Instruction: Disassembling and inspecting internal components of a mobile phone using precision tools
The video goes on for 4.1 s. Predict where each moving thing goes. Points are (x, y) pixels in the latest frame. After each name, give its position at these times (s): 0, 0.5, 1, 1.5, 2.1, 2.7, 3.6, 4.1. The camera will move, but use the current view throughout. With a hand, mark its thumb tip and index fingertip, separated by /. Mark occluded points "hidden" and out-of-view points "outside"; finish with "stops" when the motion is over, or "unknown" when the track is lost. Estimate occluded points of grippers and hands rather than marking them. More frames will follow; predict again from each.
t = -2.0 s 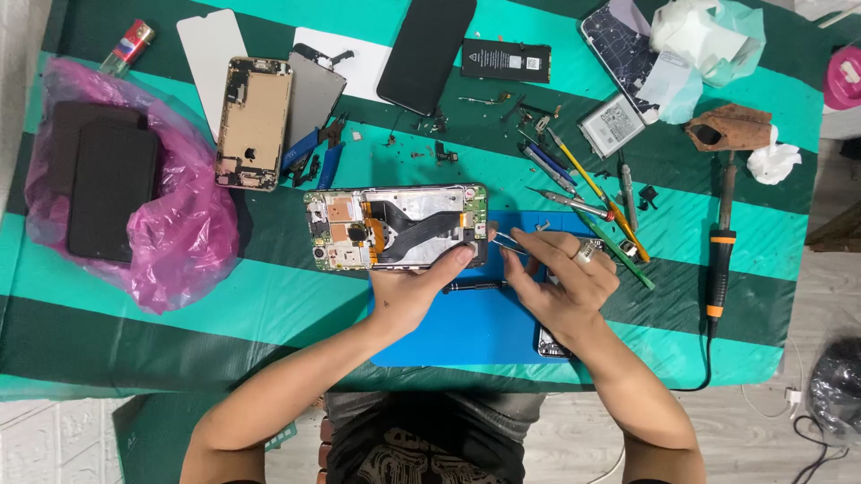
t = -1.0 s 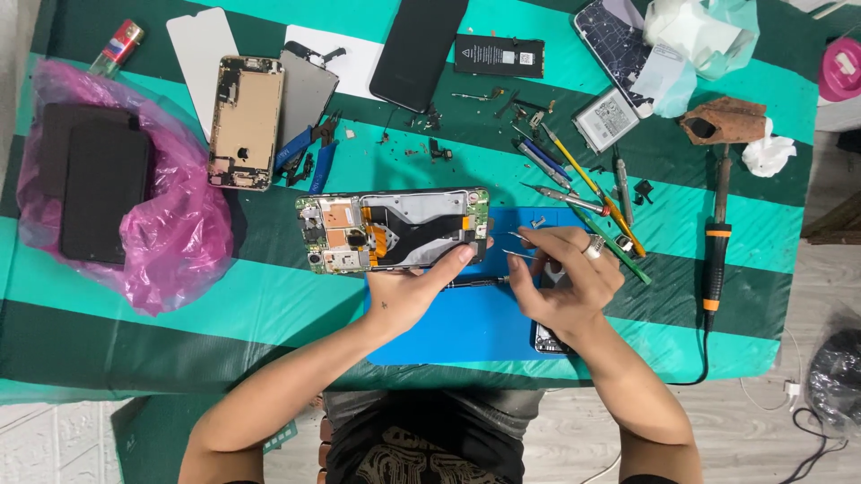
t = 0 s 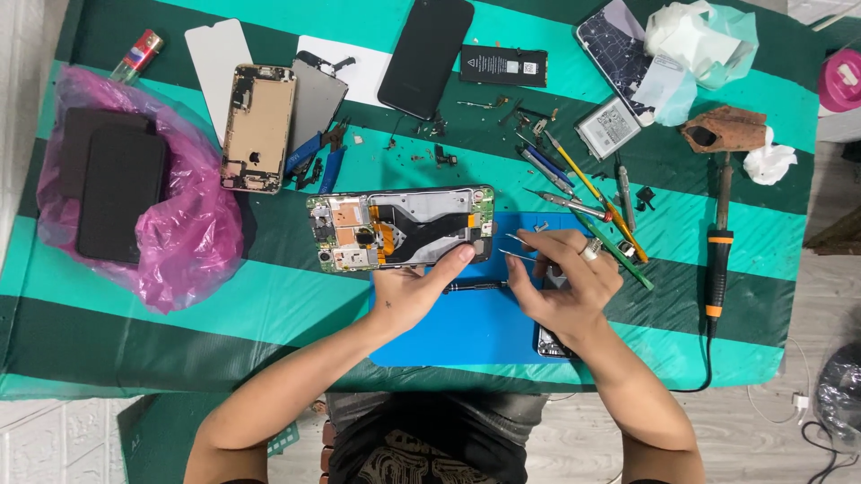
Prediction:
opened phone with exposed circuit board: (400, 229) (403, 233) (408, 232) (416, 231) (415, 236) (420, 244) stops
metal tweezers: (530, 251) (526, 254) (532, 253) (533, 273) (537, 282) stops
left hand: (483, 254)/(460, 223) (480, 254)/(474, 250) (485, 240)/(484, 252) (489, 246)/(490, 241) (495, 251)/(489, 250) (490, 250)/(482, 242) (480, 246)/(482, 249) (490, 252)/(489, 254)
right hand: (511, 245)/(516, 235) (510, 245)/(515, 237) (504, 247)/(511, 235) (504, 263)/(505, 252) (509, 259)/(502, 240) (504, 261)/(500, 237) (510, 259)/(506, 246) (508, 259)/(505, 245)

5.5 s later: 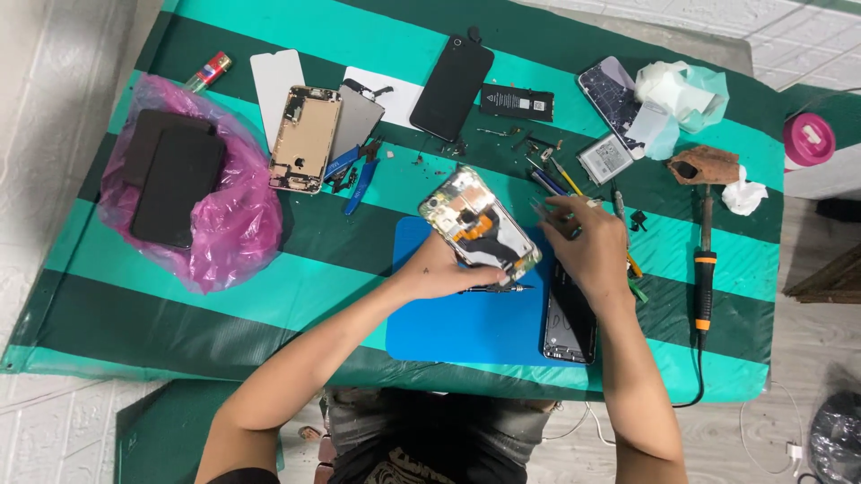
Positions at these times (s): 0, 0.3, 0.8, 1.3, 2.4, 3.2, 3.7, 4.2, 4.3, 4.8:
opened phone with exposed circuit board: (480, 229) (490, 251) (490, 264) (502, 261) (499, 272) (499, 277) (510, 277) stops
left hand: (500, 274)/(507, 230) (521, 307)/(523, 215) (513, 289)/(520, 233) (524, 263)/(503, 263) (503, 240)/(469, 276) (504, 248)/(472, 278) (489, 245)/(488, 247) (479, 241)/(490, 239) stops
right hand: (543, 228)/(546, 202) (536, 227)/(533, 211) (537, 216)/(531, 209) (506, 249)/(515, 240) (505, 273)/(515, 260) (496, 265)/(511, 257) (517, 275)/(528, 262) (513, 278)/(525, 262) (511, 274)/(521, 258) (512, 269)/(522, 253)

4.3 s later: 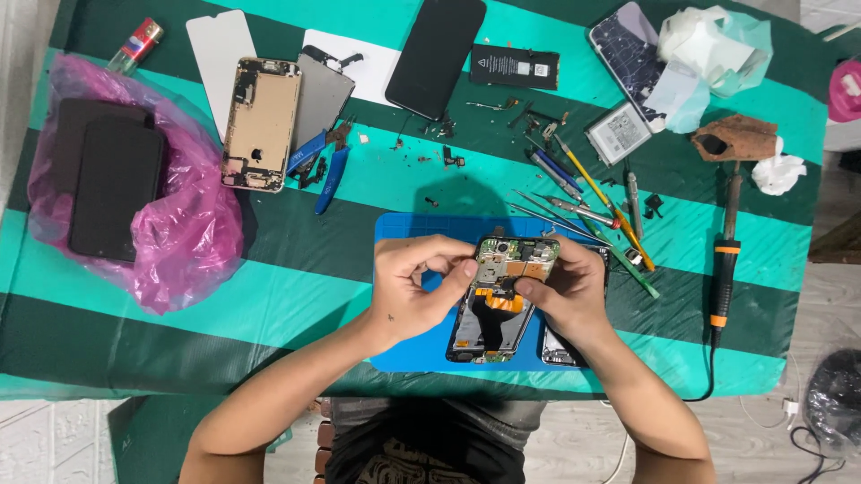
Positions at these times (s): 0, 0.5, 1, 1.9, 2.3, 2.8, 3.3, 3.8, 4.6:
opened phone with exposed circuit board: (502, 298) (503, 296) (505, 293) (499, 292) (498, 291) (503, 287) (502, 289) (440, 208) (465, 351)
left hand: (469, 257)/(480, 255) (469, 257)/(483, 247) (475, 260)/(485, 247) (473, 262)/(489, 245) (467, 256)/(485, 241) (469, 256)/(486, 239) (468, 254)/(484, 236) (406, 188)/(400, 155) (467, 335)/(474, 336)
right hand: (506, 283)/(519, 264) (507, 278)/(519, 258) (511, 279)/(525, 261) (503, 276)/(514, 257) (505, 275)/(518, 255) (512, 275)/(529, 257) (513, 275)/(533, 258) (562, 222)/(559, 230) (581, 221)/(579, 212)

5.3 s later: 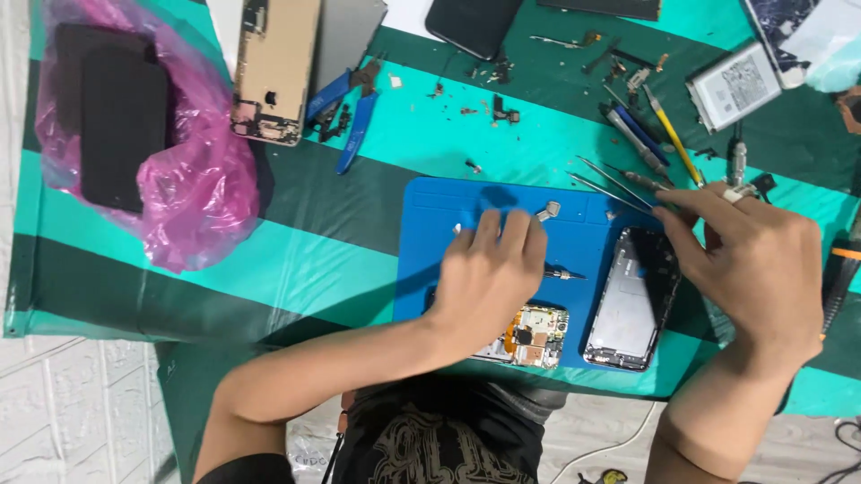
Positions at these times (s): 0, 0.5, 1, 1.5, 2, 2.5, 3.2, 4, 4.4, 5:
metal tweezers: (635, 196) (622, 198) (615, 205) (612, 202) (632, 199) (736, 167) (673, 187) (690, 165) (692, 183) (673, 189)
small black phone component: (504, 112) (504, 112) (504, 112) (504, 112) (504, 112) (495, 118) (465, 116) (470, 150) (472, 165) (472, 165)
black flex cable strip: (630, 59) (630, 59) (630, 59) (630, 59) (630, 59) (630, 59) (630, 59) (630, 59) (629, 68) (642, 47)
left hand: (507, 228)/(521, 230) (510, 220)/(519, 259) (500, 223)/(507, 265) (496, 233)/(504, 264) (487, 116)/(484, 77) (504, 97)/(506, 86) (471, 99)/(463, 92) (538, 124)/(535, 117) (598, 85)/(631, 51) (629, 37)/(619, 41)
right hand: (667, 208)/(666, 194) (641, 216)/(640, 199) (628, 225)/(629, 208) (619, 216)/(625, 199) (631, 209)/(643, 200) (755, 183)/(752, 165) (693, 201)/(702, 193) (700, 179)/(704, 156) (699, 185)/(694, 165) (691, 189)/(687, 170)

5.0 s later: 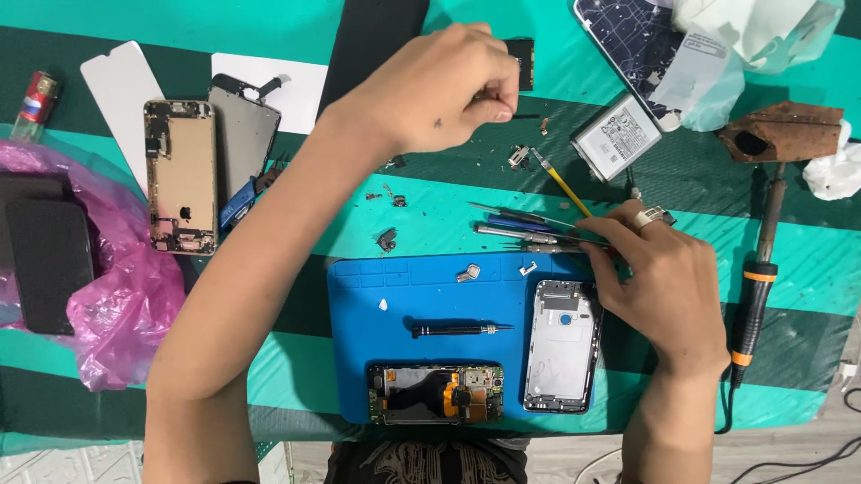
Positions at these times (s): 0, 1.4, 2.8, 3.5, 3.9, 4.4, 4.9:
metal tweezers: (572, 241) (690, 263) (741, 235) (738, 236) (699, 255) (618, 347) (607, 343)
black flex cable strip: (518, 116) (458, 170) stops
yellow-handled craft knife: (564, 184) (564, 184) (540, 165) (554, 163) stops
green pry tool: (622, 284) (622, 284) (622, 284) (587, 243) stops
silver metal tool handle: (513, 233) hidden hidden (525, 211) (502, 223) stops
blue pry tool: (521, 223) hidden hidden (522, 197) stops
left hand: (502, 110)/(492, 116) (613, 185)/(618, 150) (572, 232)/(585, 232) (537, 267)/(521, 243) (353, 316)/(350, 303) (330, 354)/(315, 332) (340, 347)/(329, 337)
right hand: (588, 239)/(581, 221) (685, 272)/(693, 264) (724, 235)/(737, 236) (720, 238)/(733, 238) (676, 269)/(702, 290) (583, 356)/(600, 351) (574, 340)/(594, 342)

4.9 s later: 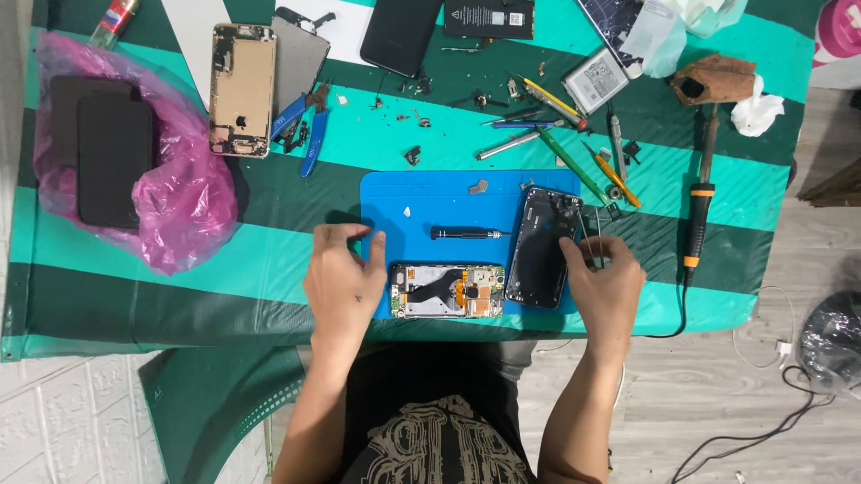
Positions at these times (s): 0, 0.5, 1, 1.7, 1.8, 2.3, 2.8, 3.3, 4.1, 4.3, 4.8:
opened phone with exposed circuit board: (447, 290) (447, 290) (447, 290) (447, 306) (447, 310) (436, 328) (355, 323) (267, 323) (413, 316) (432, 315) (462, 300)
metal tweezers: (592, 242) (591, 245) (583, 246) (591, 265) (592, 265) (586, 282) (507, 269) (426, 257) (557, 285) (579, 281) (611, 263)
blue silicone work mat: (474, 243) (476, 248) (477, 252) (480, 261) (478, 265) (467, 281) (383, 273) (286, 267) (440, 274) (462, 270) (493, 256)
dark phone back cover: (543, 247) (544, 258) (545, 263) (552, 276) (551, 280) (544, 299) (466, 287) (385, 276) (516, 289) (535, 288) (564, 270)
left hand: (376, 237)/(365, 232) (367, 215)/(357, 205) (385, 203)/(370, 186) (371, 267)/(376, 263) (367, 269)/(376, 266) (357, 285)/(360, 289) (267, 286)/(266, 284) (162, 284)/(164, 276) (337, 277)/(336, 286) (356, 269)/(360, 273) (386, 258)/(389, 260)
right hand: (566, 241)/(581, 246) (575, 260)/(581, 254) (573, 261)/(581, 255) (564, 269)/(564, 267) (566, 273)/(566, 268) (561, 294)/(564, 293) (483, 283)/(489, 287) (405, 270)/(415, 280) (535, 286)/(538, 288) (555, 285)/(558, 291) (583, 268)/(592, 263)

